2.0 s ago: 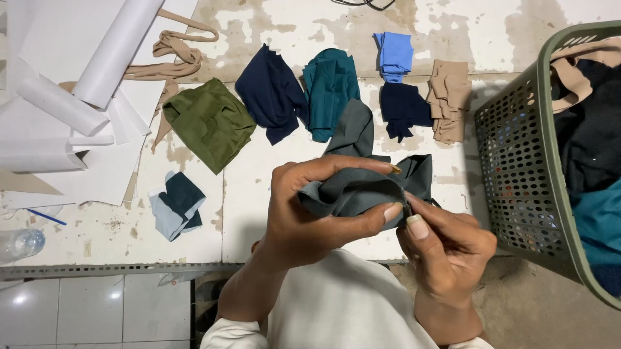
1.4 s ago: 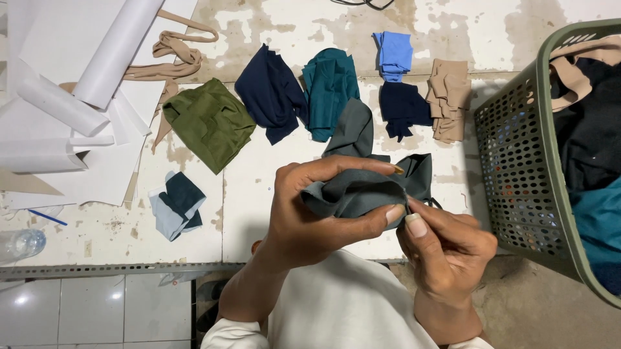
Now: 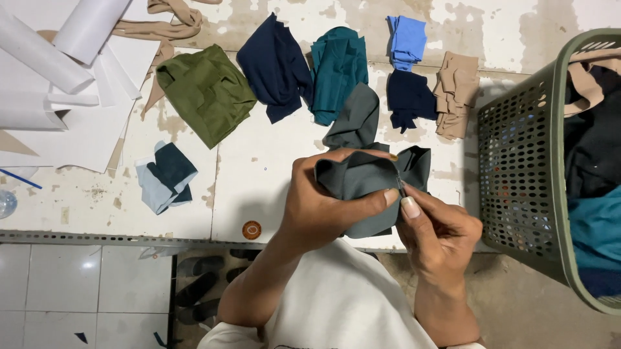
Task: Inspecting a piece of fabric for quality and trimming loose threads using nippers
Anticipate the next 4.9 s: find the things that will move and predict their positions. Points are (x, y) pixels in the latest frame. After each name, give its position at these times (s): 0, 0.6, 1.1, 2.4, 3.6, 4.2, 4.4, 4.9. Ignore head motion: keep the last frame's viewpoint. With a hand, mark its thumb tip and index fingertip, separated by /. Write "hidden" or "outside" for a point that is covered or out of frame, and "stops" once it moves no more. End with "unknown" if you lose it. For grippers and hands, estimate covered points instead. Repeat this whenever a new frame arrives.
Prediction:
dark gray fabric piece: (367, 174) (355, 178) (356, 180) (364, 174) (370, 163) (376, 164) (377, 164) (381, 164)
red thread nippers: (403, 192) (386, 194) (400, 213) (411, 201) (407, 206) (409, 205) (411, 205) (414, 203)
left hand: (391, 190)/(389, 163) (375, 180)/(360, 182) (358, 160)/(335, 172) (371, 186)/(375, 156) (388, 194)/(385, 178) (390, 188)/(380, 192) (392, 185)/(381, 189) (397, 193)/(387, 188)
right hand: (409, 204)/(408, 187) (390, 198)/(383, 184) (372, 206)/(376, 208) (391, 189)/(388, 194) (413, 214)/(408, 192) (413, 211)/(410, 192) (414, 212)/(413, 192) (418, 209)/(416, 191)

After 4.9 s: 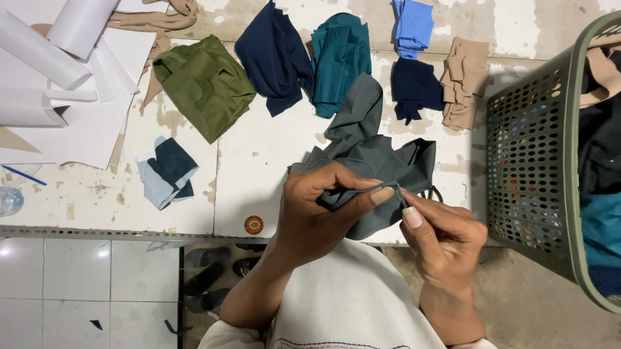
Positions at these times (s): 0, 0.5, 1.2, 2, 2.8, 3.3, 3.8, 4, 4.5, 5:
dark gray fabric piece: (368, 165) (370, 165) (376, 168) (376, 168) (378, 168) stops
left hand: (383, 195)/(373, 190) (387, 195)/(377, 192) (391, 199)/(379, 197) (391, 200)/(382, 198) (396, 202)/(386, 200) (396, 201)/(386, 199) stops

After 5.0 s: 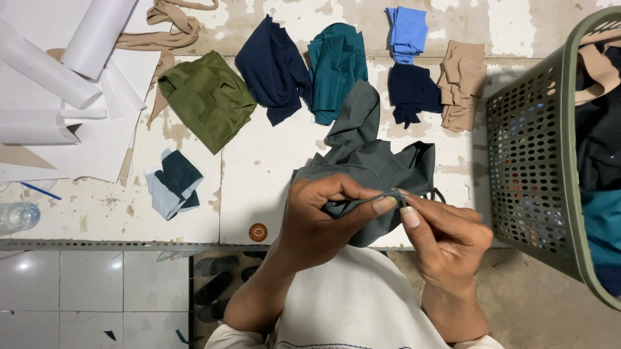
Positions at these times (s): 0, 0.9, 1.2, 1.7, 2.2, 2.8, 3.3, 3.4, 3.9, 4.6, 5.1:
red thread nippers: (404, 204) (404, 207) (403, 205) (404, 207) (404, 207) (407, 203) (405, 201) (406, 201) (408, 203) (406, 204) (423, 199)
left hand: (386, 204)/(379, 201) (387, 205)/(381, 205) (387, 206)/(379, 206) (388, 208)/(382, 207) (387, 208)/(381, 206) (389, 206)/(382, 206) (392, 205)/(385, 206) (391, 208)/(386, 206) (393, 210)/(388, 208) (394, 215)/(390, 212) (392, 206)/(388, 203)
right hand: (407, 208)/(408, 191) (405, 213)/(407, 195) (405, 211)/(408, 194) (406, 213)/(408, 195) (406, 212)/(409, 197) (409, 207)/(411, 190) (406, 205)/(411, 188) (406, 205)/(410, 188) (411, 207)/(414, 190) (407, 208)/(411, 197) (424, 201)/(421, 184)

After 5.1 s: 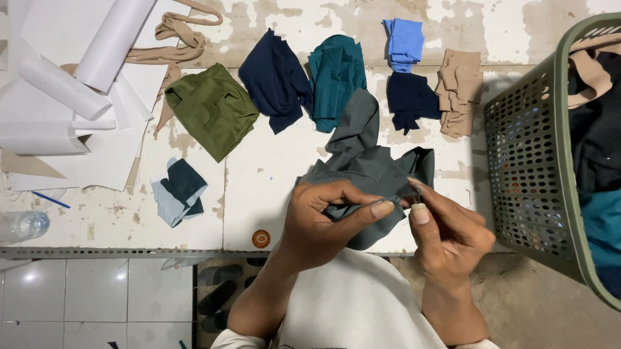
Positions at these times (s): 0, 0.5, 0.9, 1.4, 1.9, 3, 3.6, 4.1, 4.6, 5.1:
dark gray fabric piece: (370, 175) (370, 177) (369, 177) (369, 172) (367, 185) (367, 188) (364, 197) (371, 202) (366, 203) (356, 200)
red thread nippers: (416, 199) (404, 203) (414, 200) (414, 218) (417, 221) (430, 216) (459, 222) (458, 243) (417, 243) (466, 231)
left hand: (386, 205)/(382, 202) (391, 212)/(386, 203) (389, 210)/(385, 202) (374, 202)/(382, 181) (358, 215)/(349, 195) (368, 205)/(373, 182) (340, 210)/(318, 210) (331, 252)/(295, 248) (343, 232)/(304, 228) (317, 195)/(311, 184)
right hand: (418, 201)/(414, 184) (406, 206)/(402, 191) (417, 204)/(410, 190) (385, 212)/(392, 209) (388, 215)/(394, 213) (387, 211)/(403, 187) (423, 216)/(430, 196) (420, 245)/(425, 217) (376, 243)/(388, 238) (428, 225)/(436, 230)

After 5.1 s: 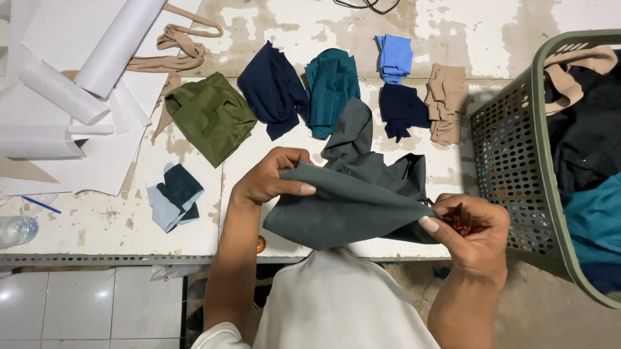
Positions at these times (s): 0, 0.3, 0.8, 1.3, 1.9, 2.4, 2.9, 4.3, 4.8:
dark gray fabric piece: (354, 194) (357, 187) (350, 183) (359, 182) (359, 187) (360, 183) (361, 181) (353, 179) (358, 181)
red thread nippers: (459, 220) (450, 220) (427, 191) (425, 214) (417, 211) (460, 181) (474, 175) (458, 198) (469, 193)
left hand: (317, 189)/(311, 179) (312, 158)/(301, 156) (306, 127)/(328, 141) (358, 196)/(326, 157) (374, 213)/(343, 160) (360, 197)/(324, 151) (348, 186)/(311, 148) (309, 120)/(308, 138) (306, 115)/(304, 148)
right hand: (423, 216)/(431, 221) (420, 223)/(424, 222) (392, 193)/(397, 179) (398, 223)/(398, 204) (385, 209)/(385, 202) (441, 155)/(432, 168) (444, 146)/(475, 127) (429, 195)/(428, 194) (445, 192)/(442, 191)

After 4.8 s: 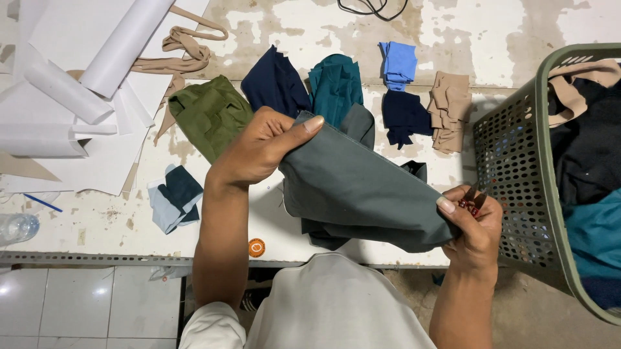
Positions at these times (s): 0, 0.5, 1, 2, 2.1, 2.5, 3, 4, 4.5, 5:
dark gray fabric piece: (359, 189) (344, 177) (363, 177) (368, 189) (368, 183) (372, 194) (370, 182) (375, 187) stops
red thread nippers: (470, 204) (419, 195) (416, 190) (436, 214) (437, 208) (428, 208) (417, 229) (410, 235) stops
left hand: (308, 123)/(305, 156) (336, 94)/(297, 70) (369, 185)/(354, 218) (376, 197)/(370, 177) (374, 189)/(375, 182) (373, 177)/(368, 191) (372, 191)/(364, 194) (380, 216)/(374, 202) (382, 212)/(375, 201) (384, 207)/(375, 198)
right hand: (445, 202)/(442, 201) (394, 191)/(394, 195) (397, 192)/(398, 194) (392, 201)/(399, 195) (399, 195)/(401, 192) (392, 200)/(394, 199) (426, 216)/(396, 198) (417, 237)/(409, 218) stops

